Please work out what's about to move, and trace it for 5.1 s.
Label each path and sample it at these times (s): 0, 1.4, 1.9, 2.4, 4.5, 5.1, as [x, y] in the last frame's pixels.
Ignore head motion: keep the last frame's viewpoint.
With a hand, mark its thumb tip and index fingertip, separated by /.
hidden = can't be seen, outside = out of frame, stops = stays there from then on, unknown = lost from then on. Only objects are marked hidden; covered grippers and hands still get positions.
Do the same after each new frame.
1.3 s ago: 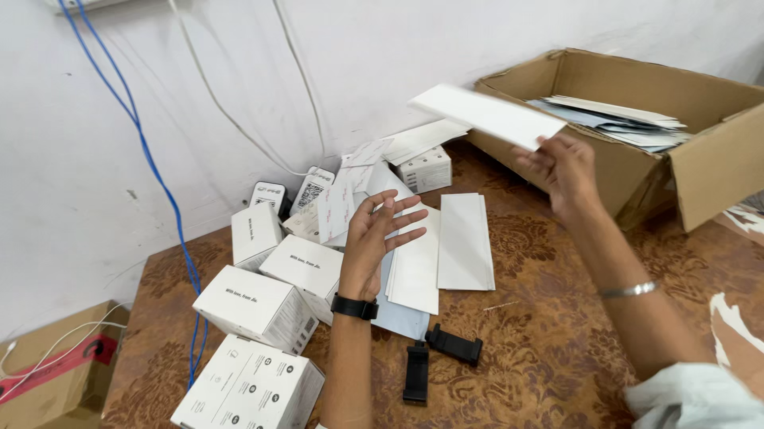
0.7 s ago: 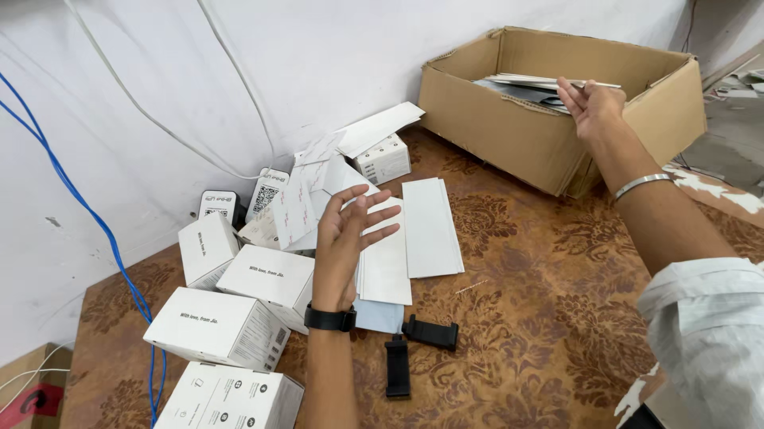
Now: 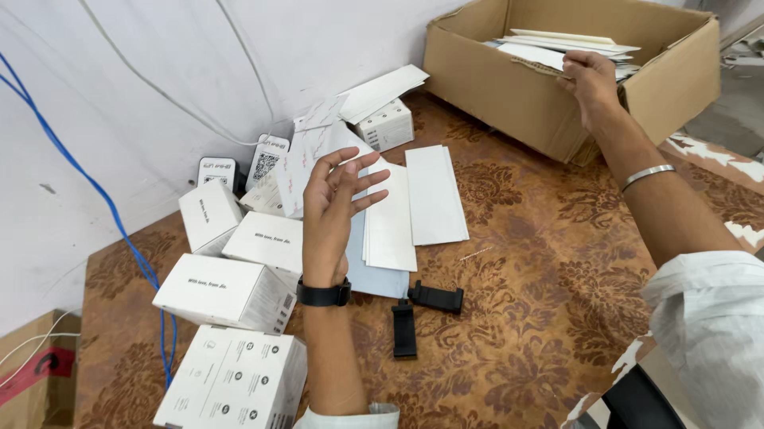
black phone clamp: [405, 329] [416, 283] [424, 265] [431, 264] hidden hidden
black phone clamp: [436, 298] [459, 288] [546, 140] hidden hidden hidden
left hand: [353, 163]/[360, 151] [409, 286]/[411, 286] [434, 271]/[440, 263] [438, 273]/[443, 264] [456, 295]/[467, 276] [414, 284]/[384, 254]
right hand: [566, 63]/[563, 56] [468, 279]/[454, 272] [558, 148]/[556, 138] [591, 104]/[597, 101] [494, 142]/[518, 104] [423, 285]/[444, 245]

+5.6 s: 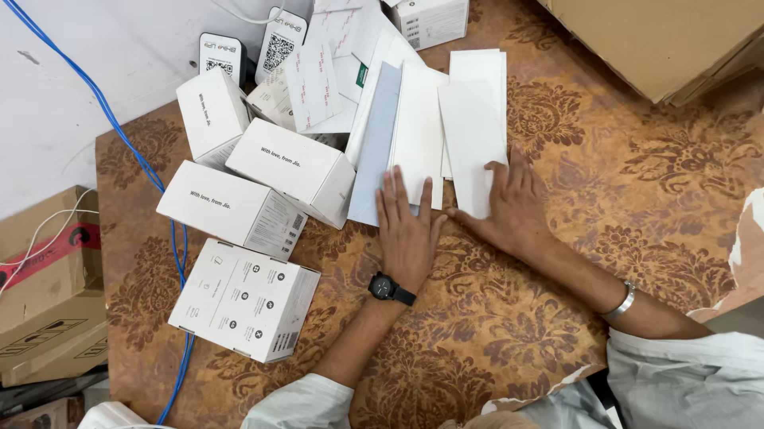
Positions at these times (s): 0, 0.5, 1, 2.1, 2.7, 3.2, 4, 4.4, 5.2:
stack of white cards: [419, 135] [418, 138] [415, 136] [469, 165] [524, 135] [512, 149] [502, 165] [505, 162] [494, 162]
left hand: [445, 215]/[424, 177] [421, 222]/[423, 185] [419, 205]/[421, 178] [462, 236]/[478, 210] [450, 215]/[450, 171] [397, 205]/[408, 170] [482, 274]/[502, 221] [433, 212]/[426, 176] [459, 218]/[465, 198]
right hand: [454, 212]/[497, 164] [489, 187]/[516, 147] [535, 169]/[524, 133] [506, 167]/[474, 173] [549, 133]/[498, 143] [545, 132]/[490, 143] [520, 152]/[475, 168] [527, 147]/[482, 159] [522, 147]/[490, 160]

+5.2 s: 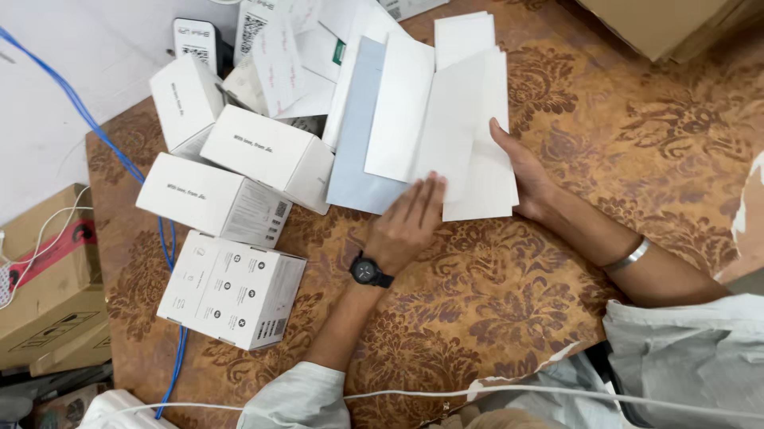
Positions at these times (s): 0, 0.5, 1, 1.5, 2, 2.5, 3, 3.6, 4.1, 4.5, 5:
stack of white cards: [472, 137] [485, 135] [491, 135] [489, 135] [487, 137] [474, 142] [498, 128] [523, 113] [420, 158] [487, 143] [518, 135]
left hand: [434, 197]/[437, 177] [464, 218]/[487, 197] [418, 189]/[405, 156] [390, 188]/[401, 161] [428, 196]/[421, 176] [468, 230]/[474, 206] [480, 240]/[482, 198] [474, 254]/[424, 153] [463, 235]/[438, 174] [471, 249]/[415, 154] [470, 255]/[417, 155]
right hand: [493, 120]/[467, 135] [491, 124]/[454, 139] [500, 118]/[462, 133] [498, 119]/[460, 134] [496, 124]/[458, 137] [490, 140]/[478, 152] [492, 147]/[460, 142] [446, 197]/[457, 125] [416, 222]/[404, 163] [441, 212]/[433, 172] [455, 203]/[452, 172]

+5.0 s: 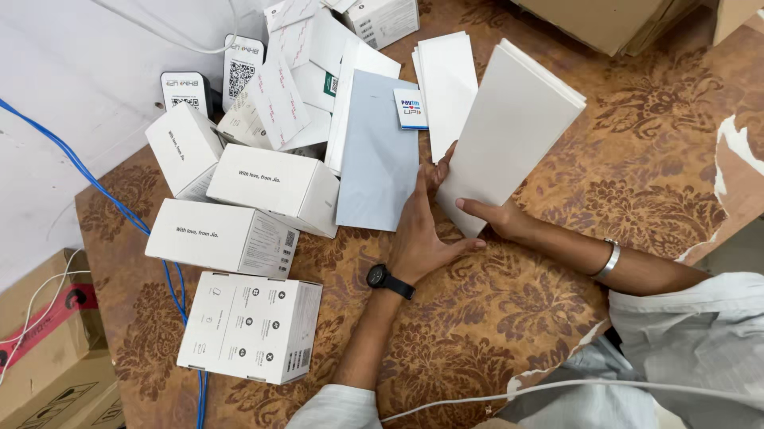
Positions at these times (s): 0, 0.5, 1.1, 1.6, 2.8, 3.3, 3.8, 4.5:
stack of white cards: [507, 133] [411, 124] [456, 75] hidden hidden hidden hidden hidden
stack of white cards: [446, 89] [446, 89] [446, 89] [446, 89] [446, 89] [446, 89] [447, 114] [424, 162]
left hand: [485, 249]/[419, 166] [469, 235]/[429, 173] [476, 223]/[432, 170] [468, 220]/[432, 176] [464, 216]/[435, 181] [460, 213]/[433, 179] [442, 207]/[422, 181] [424, 206]/[413, 180]
right hand: [462, 204]/[452, 177] [409, 203]/[411, 162] [501, 113]/[494, 100] unknown

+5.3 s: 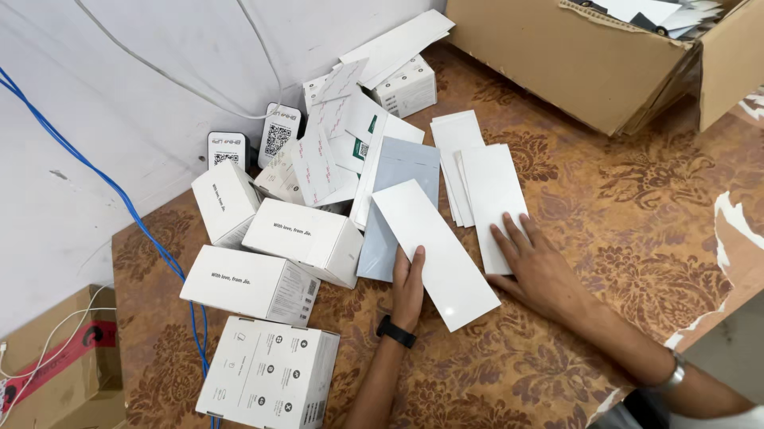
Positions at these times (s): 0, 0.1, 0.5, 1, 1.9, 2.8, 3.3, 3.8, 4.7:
right hand: [484, 274]/[495, 221] [497, 282]/[504, 228] [565, 249]/[560, 224] [470, 307]/[455, 269] [533, 269]/[562, 233] [505, 272]/[491, 263] [495, 244]/[507, 208] [526, 273]/[556, 242] [502, 298]/[528, 263]

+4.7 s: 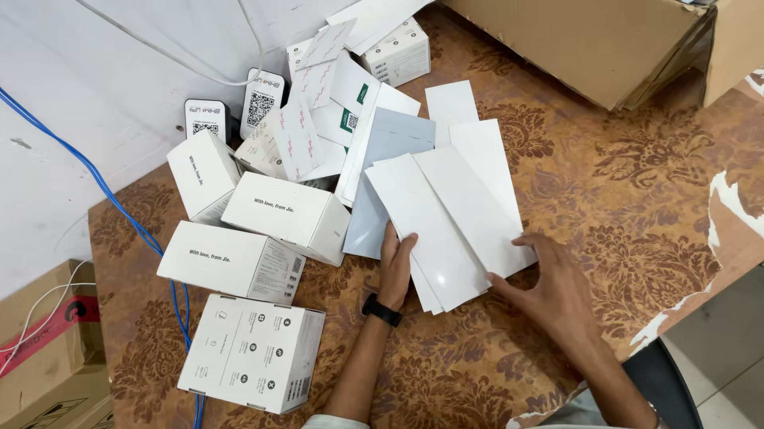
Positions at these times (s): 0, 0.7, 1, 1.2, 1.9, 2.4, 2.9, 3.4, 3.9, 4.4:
right hand: [494, 282]/[522, 245] [510, 259]/[526, 221] [533, 258]/[582, 209] [530, 256]/[572, 214] [491, 269]/[490, 238] [467, 251]/[468, 208] [507, 243]/[529, 200] [506, 246]/[542, 204] [505, 271]/[502, 236] [479, 298]/[484, 259]

